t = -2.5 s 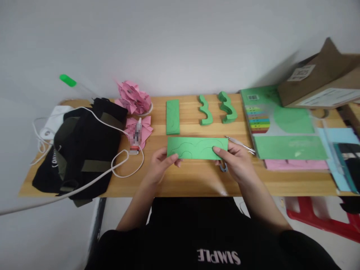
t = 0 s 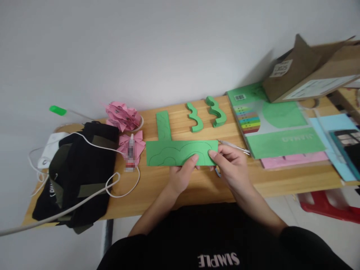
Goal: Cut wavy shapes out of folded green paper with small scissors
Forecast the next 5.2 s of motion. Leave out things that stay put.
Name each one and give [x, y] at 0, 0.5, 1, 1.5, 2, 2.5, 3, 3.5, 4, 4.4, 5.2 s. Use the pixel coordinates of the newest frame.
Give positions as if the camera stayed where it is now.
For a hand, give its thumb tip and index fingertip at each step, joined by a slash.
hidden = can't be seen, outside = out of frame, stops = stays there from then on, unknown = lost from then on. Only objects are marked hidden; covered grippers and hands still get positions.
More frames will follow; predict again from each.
folded green paper with drawn wavy lines: [182, 153] [163, 145] [138, 117] [71, 90] [119, 95] [120, 96] [122, 98] [124, 98] [121, 98] [122, 97] [127, 100]
small blue-handled scissors: [217, 170] [213, 157] [220, 150] [193, 112] [196, 104] [197, 105] [196, 105] [197, 106] [199, 107] [199, 107] [202, 104]
left hand: [197, 155]/[195, 166] [181, 144]/[178, 155] [161, 113]/[159, 130] [98, 67]/[126, 100] [140, 77]/[157, 104] [143, 77]/[161, 106] [145, 78]/[162, 105] [144, 78]/[163, 106] [142, 75]/[162, 102] [142, 74]/[161, 106] [149, 79]/[167, 108]
right hand: [208, 151]/[210, 163] [215, 164]/[217, 158] [226, 159]/[222, 162] [194, 128]/[192, 138] [196, 98]/[186, 123] [200, 98]/[185, 120] [196, 96]/[193, 123] [197, 97]/[196, 126] [197, 100]/[195, 128] [198, 98]/[197, 127] [204, 96]/[196, 125]

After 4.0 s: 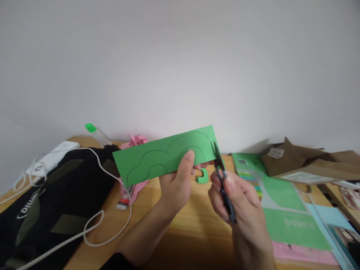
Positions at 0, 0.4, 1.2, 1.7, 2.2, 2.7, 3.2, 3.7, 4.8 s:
folded green paper with drawn wavy lines: [168, 155] [168, 155] [170, 156] [170, 156] [172, 155] [174, 153] [178, 155] stops
small blue-handled scissors: [223, 181] [224, 181] [226, 180] [227, 180] [227, 183] [228, 181] [232, 179] [232, 181] [235, 182]
left hand: [191, 148]/[197, 167] [191, 147]/[194, 169] [193, 150]/[197, 171] [194, 151]/[197, 170] [195, 151]/[197, 170] [195, 153]/[197, 171] [200, 156]/[201, 171] [199, 157]/[201, 173] [200, 158]/[199, 178]
right hand: [224, 176]/[217, 196] [226, 176]/[219, 196] [230, 175]/[219, 194] [229, 176]/[222, 196] [232, 178]/[227, 201] [231, 176]/[222, 195] [235, 175]/[224, 195] [234, 175]/[227, 198] [239, 178]/[235, 202]

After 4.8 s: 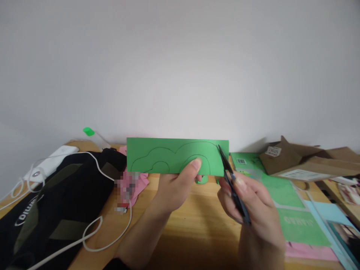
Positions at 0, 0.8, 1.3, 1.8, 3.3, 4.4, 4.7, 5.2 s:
folded green paper with drawn wavy lines: [177, 157] [180, 158] [180, 158] [179, 159] [214, 163] [207, 181] [205, 182] [220, 153]
small blue-handled scissors: [232, 181] [235, 182] [235, 182] [241, 189] [265, 189] [261, 209] [259, 206] [264, 182]
left hand: [197, 159]/[197, 178] [201, 161]/[199, 184] [201, 163]/[200, 183] [201, 167]/[196, 186] [223, 173]/[213, 186] [190, 156]/[183, 178] [184, 151]/[182, 176] [234, 177]/[227, 187]
right hand: [236, 177]/[233, 201] [239, 178]/[234, 202] [238, 178]/[234, 203] [248, 188]/[244, 211] [235, 182]/[241, 195] [228, 199]/[237, 210] [227, 195]/[238, 211] [232, 172]/[237, 177]

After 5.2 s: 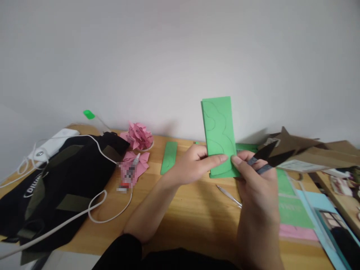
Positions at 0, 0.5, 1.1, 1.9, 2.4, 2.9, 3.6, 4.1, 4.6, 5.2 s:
folded green paper with drawn wavy lines: [220, 137] [213, 131] [207, 126] [182, 119] [190, 121] [197, 127] [197, 126] [196, 127] stops
small blue-handled scissors: [260, 165] [263, 172] [255, 174] [231, 175] [234, 173] [239, 165] stops
left hand: [232, 158]/[224, 168] [223, 149]/[209, 163] [217, 145]/[216, 165] [201, 135]/[206, 154] [213, 142]/[205, 165] [219, 148]/[216, 167] [219, 148]/[219, 166] [218, 147]/[216, 168] [219, 148]/[218, 170] [217, 146]/[215, 166]
right hand: [231, 156]/[235, 161] [229, 166]/[235, 175] [232, 162]/[233, 165] [237, 168]/[221, 191] [240, 161]/[221, 183] [244, 159]/[230, 181] [246, 159]/[233, 184] stops

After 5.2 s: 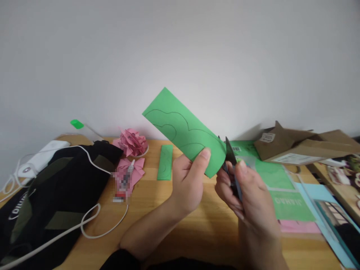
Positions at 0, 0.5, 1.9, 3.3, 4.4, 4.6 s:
folded green paper with drawn wavy lines: [184, 133] [184, 133] [188, 130] [193, 130] stops
left hand: [208, 149]/[208, 170] [210, 150]/[210, 171] [212, 152]/[208, 173] [215, 151]/[204, 175] [214, 152]/[204, 175] [213, 154]/[204, 177]
right hand: [237, 161]/[227, 187] [237, 159]/[227, 186] [242, 162]/[235, 192] [240, 161]/[238, 192] [238, 163]/[244, 196] [240, 165]/[248, 199]

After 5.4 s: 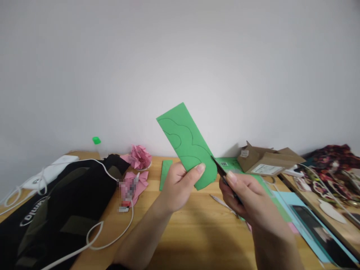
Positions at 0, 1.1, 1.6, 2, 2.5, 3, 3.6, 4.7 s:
folded green paper with drawn wavy lines: [188, 146] [189, 139] [189, 140] [189, 141] [187, 144] [198, 151] [199, 162] [196, 169]
small blue-handled scissors: [225, 178] [219, 167] [218, 167] [215, 166] [222, 151] [223, 152] [225, 162] [223, 171]
left hand: [204, 164]/[195, 181] [201, 156]/[191, 174] [202, 157]/[192, 174] [199, 156]/[192, 173] [198, 158]/[201, 167] [207, 167]/[209, 184] [205, 160]/[201, 175] [202, 168]/[200, 176]
right hand: [225, 170]/[237, 201] [218, 161]/[229, 189] [218, 161]/[228, 189] [216, 162]/[226, 188] [212, 155]/[212, 159] [207, 155]/[213, 165] [209, 166]/[217, 178] [208, 176]/[210, 183]

